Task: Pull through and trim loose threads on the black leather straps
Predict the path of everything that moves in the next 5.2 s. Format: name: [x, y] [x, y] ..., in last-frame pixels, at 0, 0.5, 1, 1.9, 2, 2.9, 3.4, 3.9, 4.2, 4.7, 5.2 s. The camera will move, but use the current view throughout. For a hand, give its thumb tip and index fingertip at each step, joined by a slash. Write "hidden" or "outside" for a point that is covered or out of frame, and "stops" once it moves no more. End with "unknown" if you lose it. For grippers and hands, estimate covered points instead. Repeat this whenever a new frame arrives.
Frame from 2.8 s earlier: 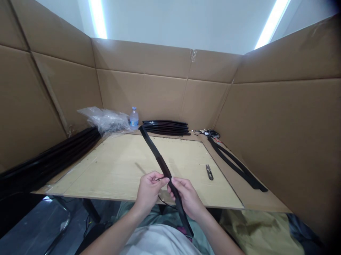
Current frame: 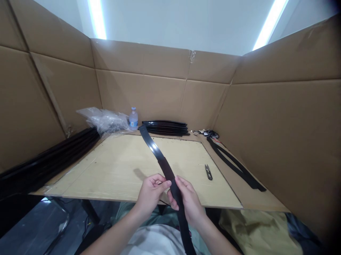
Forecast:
black strap with cord-wrapped middle: [172, 181] [172, 182] [173, 182] [174, 186] [176, 188] [179, 191] [179, 193] [176, 188] [174, 187] [170, 181] [167, 178]
left hand: [172, 180]/[167, 186] [171, 180]/[167, 187] [172, 182]/[167, 187] [175, 187]/[166, 190] [177, 190]/[167, 192] [180, 194]/[176, 197] [182, 197]/[176, 198] [177, 189]/[172, 190] [176, 188]/[166, 192] [170, 181]/[162, 186] [167, 177]/[160, 183]
right hand: [176, 176]/[173, 186] [174, 177]/[171, 187] [176, 177]/[172, 184] [178, 176]/[174, 176] [180, 177]/[176, 175] [178, 178]/[172, 183] [180, 175]/[171, 178] [182, 174]/[173, 174] [177, 179]/[171, 172] [175, 177]/[167, 185] [173, 179]/[167, 191]

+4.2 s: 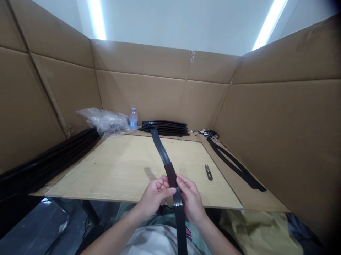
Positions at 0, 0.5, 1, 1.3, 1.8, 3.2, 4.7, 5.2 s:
black strap with cord-wrapped middle: [174, 187] [170, 182] [167, 178] [165, 179] [162, 178] [161, 175] [163, 178] [162, 175]
thin dark leather cord: [167, 205] [162, 201] [161, 201] [161, 200] [157, 197] [156, 200] stops
left hand: [176, 189]/[167, 192] [170, 181]/[162, 186] [167, 177]/[160, 183] [167, 181]/[163, 182] [159, 175]/[156, 178] [162, 174]/[158, 173] [161, 172]/[154, 181] [160, 170]/[154, 180]
right hand: [177, 179]/[171, 173] [176, 178]/[167, 185] [173, 179]/[167, 191] [168, 185]/[170, 190] [166, 192]/[170, 186] [167, 185]/[165, 180] [169, 193]/[171, 190] [171, 180]/[173, 183]

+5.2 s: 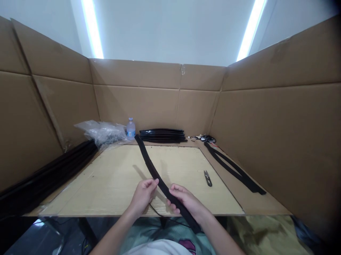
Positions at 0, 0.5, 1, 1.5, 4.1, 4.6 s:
black strap with cord-wrapped middle: [161, 184] [161, 185] [159, 186] [163, 188] [120, 166] [122, 166]
thin dark leather cord: [157, 212] [158, 214] [158, 213] [160, 213] [146, 192] [155, 219]
left hand: [159, 179]/[153, 190] [161, 183]/[153, 193] [159, 181]/[154, 192] [162, 184]/[156, 195] [127, 165]/[121, 176] [129, 166]/[123, 176]
right hand: [170, 189]/[173, 192] [168, 200]/[173, 194] [169, 197]/[167, 191] [168, 206]/[171, 196] unknown

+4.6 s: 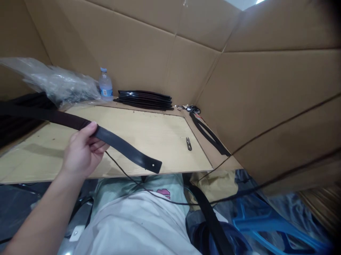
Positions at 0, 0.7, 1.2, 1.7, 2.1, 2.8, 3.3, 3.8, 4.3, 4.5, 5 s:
black strap with cord-wrapped middle: [85, 126] [113, 135] [129, 143] [130, 141] [131, 140] [132, 141] [134, 141] [133, 140] [132, 142] [133, 142] [138, 144]
thin dark leather cord: [133, 181] [133, 170] [135, 170] [135, 171] [136, 170] [133, 172] stops
left hand: [97, 126]/[88, 139] [121, 133]/[110, 144] [132, 139]/[127, 149] [131, 140]/[126, 150] [133, 142]/[129, 150] [133, 142]/[132, 149] [134, 143]/[130, 152] [134, 142]/[129, 152] [136, 143]/[130, 153] [137, 144]/[131, 153] [137, 144]/[133, 155]

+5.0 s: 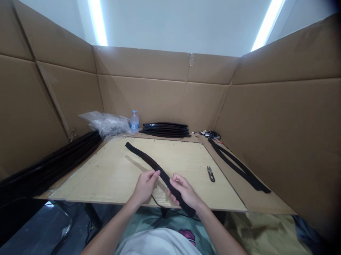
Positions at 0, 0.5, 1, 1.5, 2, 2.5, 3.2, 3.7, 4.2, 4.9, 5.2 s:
left hand: [160, 172]/[156, 182] [161, 173]/[157, 183] [161, 173]/[157, 183] [161, 173]/[159, 182] [161, 174]/[157, 185] [162, 174]/[157, 185] [163, 175]/[159, 185] [165, 179]/[162, 188] [164, 177]/[161, 187] [166, 180]/[164, 191] [165, 177]/[165, 188]
right hand: [170, 181]/[175, 185] [167, 192]/[166, 185] [171, 180]/[171, 183] [166, 184]/[166, 181] [170, 181]/[174, 184] [166, 189]/[166, 183] [170, 180]/[173, 181] [166, 190]/[168, 185] [171, 181]/[169, 182] [170, 184]/[173, 184] [171, 180]/[173, 183]

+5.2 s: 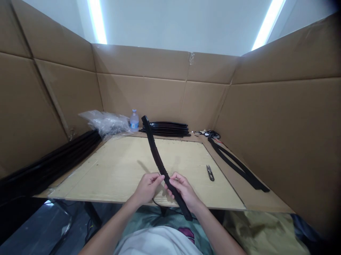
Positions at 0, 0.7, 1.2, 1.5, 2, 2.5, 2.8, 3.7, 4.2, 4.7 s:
left hand: [164, 176]/[164, 187] [166, 181]/[162, 190] [165, 178]/[164, 189] [164, 178]/[165, 186] [166, 183]/[168, 188] [166, 180]/[166, 192] [165, 177]/[163, 189] [168, 181]/[168, 189] stops
right hand: [171, 179]/[173, 182] [165, 189]/[170, 185] [170, 180]/[172, 183] [169, 185]/[171, 185] [165, 198]/[167, 186] [171, 180]/[172, 183] [170, 180]/[172, 182] [167, 185]/[172, 185] [170, 179]/[169, 183] [170, 179]/[173, 187]

